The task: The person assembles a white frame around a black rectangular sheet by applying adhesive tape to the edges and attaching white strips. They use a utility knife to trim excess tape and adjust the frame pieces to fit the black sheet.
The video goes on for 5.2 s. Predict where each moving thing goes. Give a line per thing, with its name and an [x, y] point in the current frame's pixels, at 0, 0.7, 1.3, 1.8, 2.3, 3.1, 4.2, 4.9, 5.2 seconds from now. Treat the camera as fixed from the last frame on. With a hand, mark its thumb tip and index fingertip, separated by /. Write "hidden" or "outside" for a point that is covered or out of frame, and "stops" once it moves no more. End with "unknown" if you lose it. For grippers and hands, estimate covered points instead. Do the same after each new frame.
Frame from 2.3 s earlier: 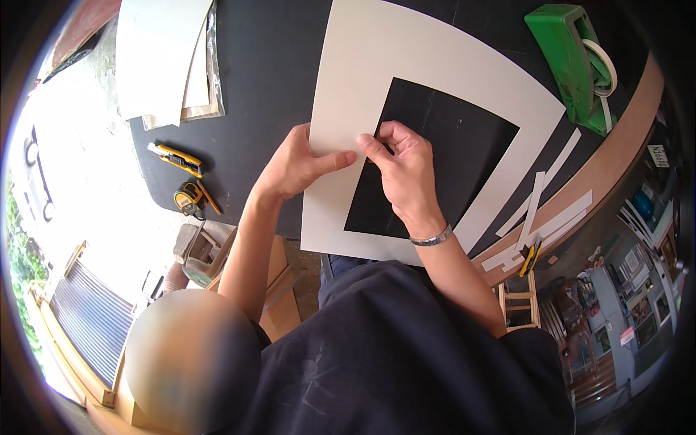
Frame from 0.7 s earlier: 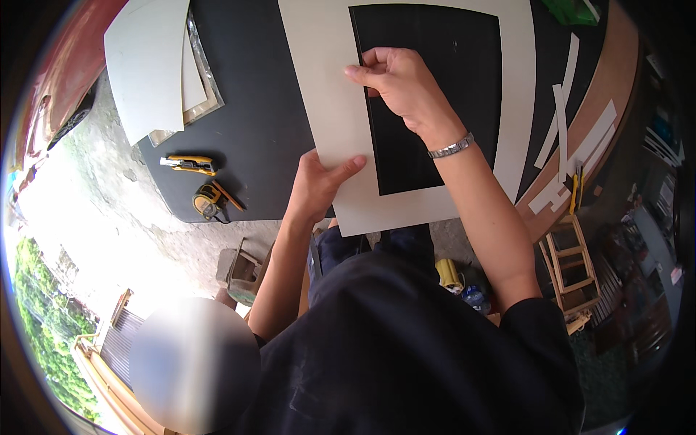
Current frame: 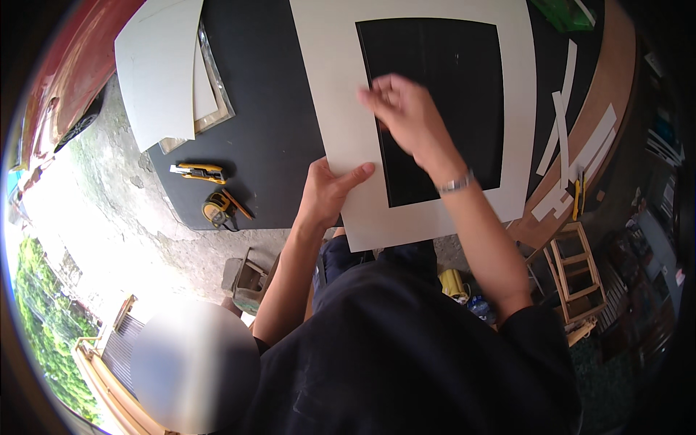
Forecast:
white mat board frame: [435, 109] [437, 107] [428, 109] [426, 120] [440, 131] [401, 129] [408, 126] [398, 202] [391, 156]
narrow white mat strip with tape: hidden hidden hidden hidden hidden hidden hidden [427, 109] [400, 91]
left hand: [374, 164]/[371, 164] [373, 162]/[368, 155] [387, 193]/[382, 187] [400, 207]/[404, 198] [348, 183]/[354, 163] [333, 221]/[335, 211] [312, 219]/[330, 206] [222, 175]/[226, 151] [264, 155]/[277, 132]
right hand: [357, 97]/[370, 101] [377, 189]/[392, 191] [487, 216]/[508, 207] [476, 233]/[475, 218] [488, 243]/[485, 230] [510, 194]/[502, 181] [513, 217]/[508, 200] [553, 148]/[543, 126] [519, 124]/[499, 101]

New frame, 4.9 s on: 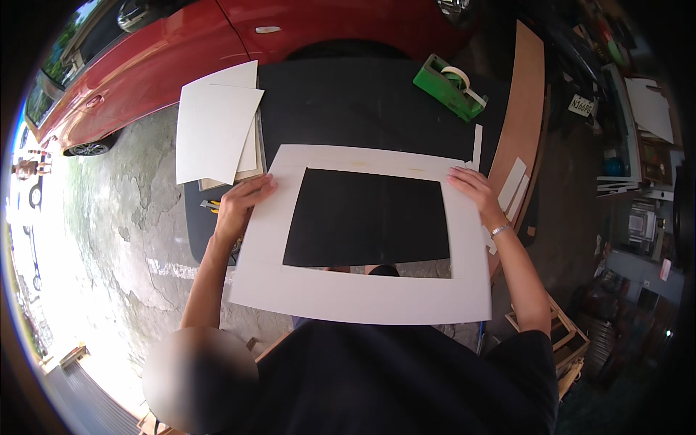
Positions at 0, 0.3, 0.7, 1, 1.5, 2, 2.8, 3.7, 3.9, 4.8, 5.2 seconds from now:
narrow white mat strip with tape: [381, 169] [370, 172] stops
left hand: [262, 202]/[274, 184] [281, 208]/[294, 193] [390, 196]/[376, 163] [388, 198]/[374, 165] unknown
right hand: [461, 190]/[450, 178] [447, 192]/[431, 178] [415, 184]/[419, 171] [414, 183]/[416, 173] [418, 184]/[417, 171] [413, 173]/[420, 175] [411, 175]/[419, 176] [400, 167]/[403, 164] [405, 168]/[405, 165] [425, 161]/[426, 159] [363, 160]/[368, 157]

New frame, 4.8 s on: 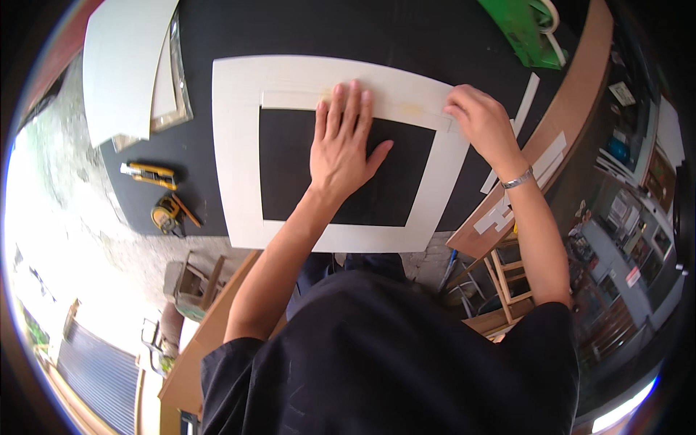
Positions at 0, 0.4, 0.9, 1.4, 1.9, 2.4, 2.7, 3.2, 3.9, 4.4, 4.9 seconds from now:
white mat board frame: [345, 167] [345, 167] [345, 167] [345, 167] [343, 165] [372, 205] [385, 279] [343, 144] [344, 139] [389, 150] [406, 135]
narrow white mat strip with tape: [357, 107] [357, 107] [357, 107] [357, 107] [361, 101] [403, 126] hidden hidden hidden hidden hidden
left hand: [388, 142]/[369, 92] [331, 141]/[315, 102] [344, 136]/[324, 99] [273, 136]/[230, 115] [231, 136]/[216, 133] [198, 124]/[215, 121] [121, 222]/[155, 216] [221, 207]/[219, 197] [238, 213]/[219, 203] [250, 213]/[264, 190] [260, 172]/[281, 137]
right hand: [455, 105]/[458, 102] [353, 86]/[361, 81] [345, 85]/[346, 82] [479, 115]/[489, 113] [448, 166]/[455, 170] [516, 240]/[514, 228] [534, 277]/[541, 277] [446, 209]/[446, 195] [438, 200]/[441, 197] [482, 256]/[486, 233] [443, 276]/[458, 247]

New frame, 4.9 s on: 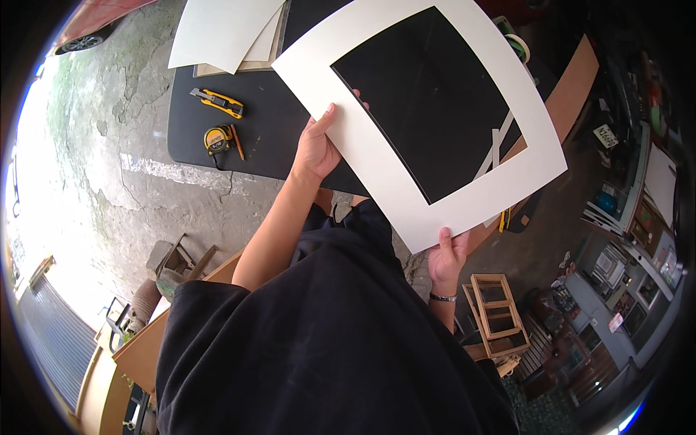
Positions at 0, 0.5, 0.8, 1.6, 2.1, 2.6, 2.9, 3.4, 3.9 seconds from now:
white mat board frame: [427, 100] [460, 75] [375, 136] [383, 126] stops
narrow white mat strip with tape: hidden hidden [417, 95] [400, 99] stops
left hand: [334, 103]/[349, 92] [299, 68]/[336, 64] [222, 145]/[258, 130] [397, 108]/[404, 85] [395, 109]/[406, 88] [396, 108]/[406, 88] [397, 109]/[406, 88] [401, 126]/[415, 103] [400, 127]/[415, 102]
right hand: [444, 229]/[456, 208] [476, 195]/[475, 189] [478, 162]/[465, 150] [443, 138]/[451, 128] [443, 137]/[452, 132] [443, 130]/[449, 134] [444, 129]/[449, 134] [443, 130]/[449, 132] [435, 118]/[439, 121]

